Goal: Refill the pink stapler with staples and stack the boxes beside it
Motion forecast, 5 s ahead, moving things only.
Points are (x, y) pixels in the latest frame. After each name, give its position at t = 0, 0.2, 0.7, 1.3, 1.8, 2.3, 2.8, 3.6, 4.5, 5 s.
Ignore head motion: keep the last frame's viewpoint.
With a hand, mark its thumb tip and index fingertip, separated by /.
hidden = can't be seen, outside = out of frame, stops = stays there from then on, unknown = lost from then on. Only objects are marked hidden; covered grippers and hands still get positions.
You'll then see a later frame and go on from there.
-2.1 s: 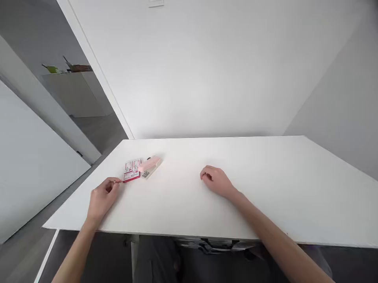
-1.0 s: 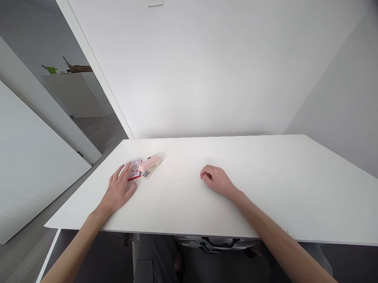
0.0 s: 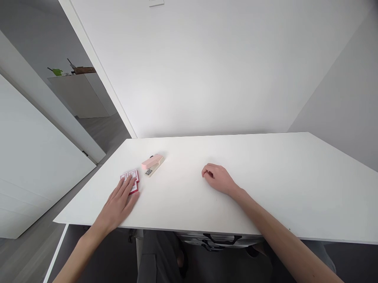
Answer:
red and white staple box: (134, 188) (138, 199) (187, 191) (196, 175) (196, 177) (194, 171) (192, 169) (180, 157) (192, 167) (196, 175)
red and white staple box: (125, 176) (128, 185) (182, 175) (198, 161) (193, 163) stops
red and white staple box: (134, 175) (138, 183) (190, 176) (205, 163) (203, 163) stops
left hand: (137, 195)/(134, 177) (142, 210)/(139, 187) (192, 204)/(193, 180) (200, 181)/(199, 166) (201, 183)/(197, 174) (198, 176)/(194, 168) (197, 174)/(191, 167) (180, 157)/(182, 160) (197, 171)/(192, 164) (201, 181)/(199, 171)
right hand: (208, 174)/(205, 179) (208, 174)/(205, 180) (208, 172)/(205, 176) (207, 167)/(204, 159) (206, 169)/(203, 160) (208, 162)/(205, 160) (205, 164)/(202, 170) (210, 161)/(208, 162) (205, 163)/(202, 164) (199, 172)/(199, 173)

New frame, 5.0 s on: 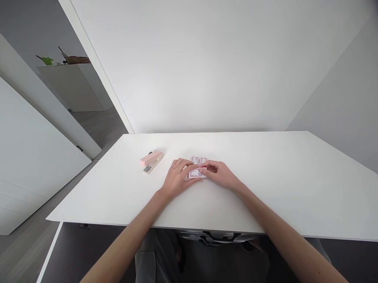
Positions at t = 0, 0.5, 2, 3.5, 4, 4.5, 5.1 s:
pink stapler: (152, 160) (152, 159) (218, 170) (216, 174) (214, 167) (216, 172) (211, 166)
red and white staple box: (197, 173) (204, 161) (216, 151) (216, 152) (216, 151) (209, 161) (183, 161)
left hand: (201, 179)/(200, 168) (154, 159)/(148, 151) (216, 172)/(215, 167) (196, 166)/(199, 165) (206, 168)/(204, 166) (208, 171)/(203, 154) (185, 156)/(182, 158)
right hand: (200, 169)/(200, 170) (208, 156)/(208, 163) (222, 146)/(220, 154) (222, 147)/(218, 153) (223, 146)/(221, 154) (214, 153)/(212, 157) (205, 168)/(204, 158)

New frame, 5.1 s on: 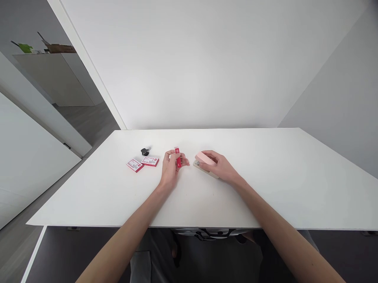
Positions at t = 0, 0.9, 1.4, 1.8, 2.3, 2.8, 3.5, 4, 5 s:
red and white staple box: (178, 158) (187, 164) (191, 166) (193, 169) (191, 166) (191, 167) (186, 163) (198, 192) (202, 191)
left hand: (180, 154)/(177, 155) (196, 162)/(195, 164) (197, 164)/(197, 165) (200, 169)/(198, 171) (197, 166)/(196, 170) (198, 166)/(199, 169) (194, 164)/(189, 160) (207, 201)/(202, 182) (205, 201)/(198, 181)
right hand: (200, 165)/(200, 155) (201, 162)/(198, 158) (205, 156)/(200, 152) (204, 158)/(198, 154) (202, 160)/(199, 157) (208, 154)/(203, 150) (222, 144)/(211, 146) (220, 181)/(217, 181) (216, 191)/(215, 194)

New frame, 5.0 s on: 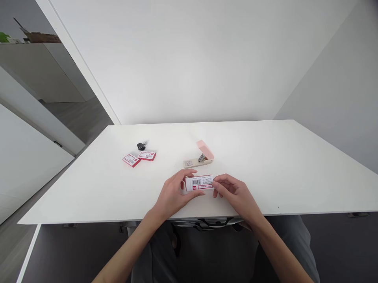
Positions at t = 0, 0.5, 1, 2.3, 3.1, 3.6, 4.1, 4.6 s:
red and white staple box: (200, 183) (204, 183) (208, 181) (213, 178) (195, 182) (211, 181) (211, 187) (208, 189)
left hand: (203, 192)/(196, 173) (202, 188)/(198, 177) (202, 188)/(198, 175) (196, 182)/(197, 172) (187, 180)/(192, 170) (199, 186)/(197, 176) (208, 201)/(204, 183) (206, 200)/(204, 183)
right hand: (213, 182)/(212, 185) (215, 186)/(212, 183) (217, 188)/(215, 182) (220, 183)/(218, 171) (212, 190)/(198, 187) (219, 179)/(218, 172) (218, 182)/(214, 176) (215, 185)/(211, 179)

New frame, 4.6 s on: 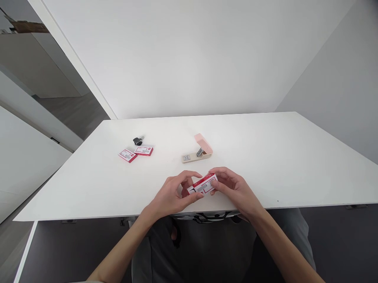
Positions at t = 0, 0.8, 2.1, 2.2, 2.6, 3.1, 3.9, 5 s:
red and white staple box: (204, 185) (206, 184) (138, 165) stops
left hand: (203, 195)/(201, 178) (202, 195)/(202, 176) (131, 166)/(134, 161) (130, 165)/(132, 161) (133, 168)/(132, 166) (192, 189)/(194, 185) (195, 158)/(194, 156) (199, 152)/(201, 151)

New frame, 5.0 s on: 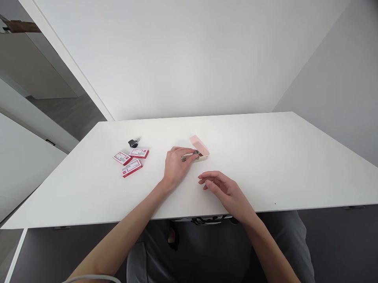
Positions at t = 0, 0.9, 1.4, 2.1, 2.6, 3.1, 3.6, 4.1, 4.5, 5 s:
pink stapler: (198, 151) (198, 151) (193, 153) (187, 160) (184, 161) (193, 162) (193, 163) (193, 160) stops
red and white staple box: (132, 167) (132, 167) (132, 167) (132, 167) (132, 167) (132, 168) (175, 166) (183, 167) stops
red and white staple box: (139, 153) (139, 153) (139, 153) (139, 153) (139, 153) (139, 153) (139, 153) (139, 153) (138, 154) (173, 162)
left hand: (195, 154)/(197, 153) (195, 157)/(194, 155) (191, 159)/(192, 158) (177, 167)/(189, 149) (174, 174)/(180, 153) (138, 184)/(136, 171) (178, 190)/(180, 173) (176, 183)/(181, 165) (146, 154)/(129, 144) (178, 172)/(169, 147)
right hand: (207, 181)/(200, 179) (209, 179)/(203, 174) (199, 160)/(197, 143) (192, 168)/(190, 149) (194, 168)/(189, 153) (194, 172)/(196, 152) (188, 181)/(193, 152) (189, 179)/(194, 151) stops

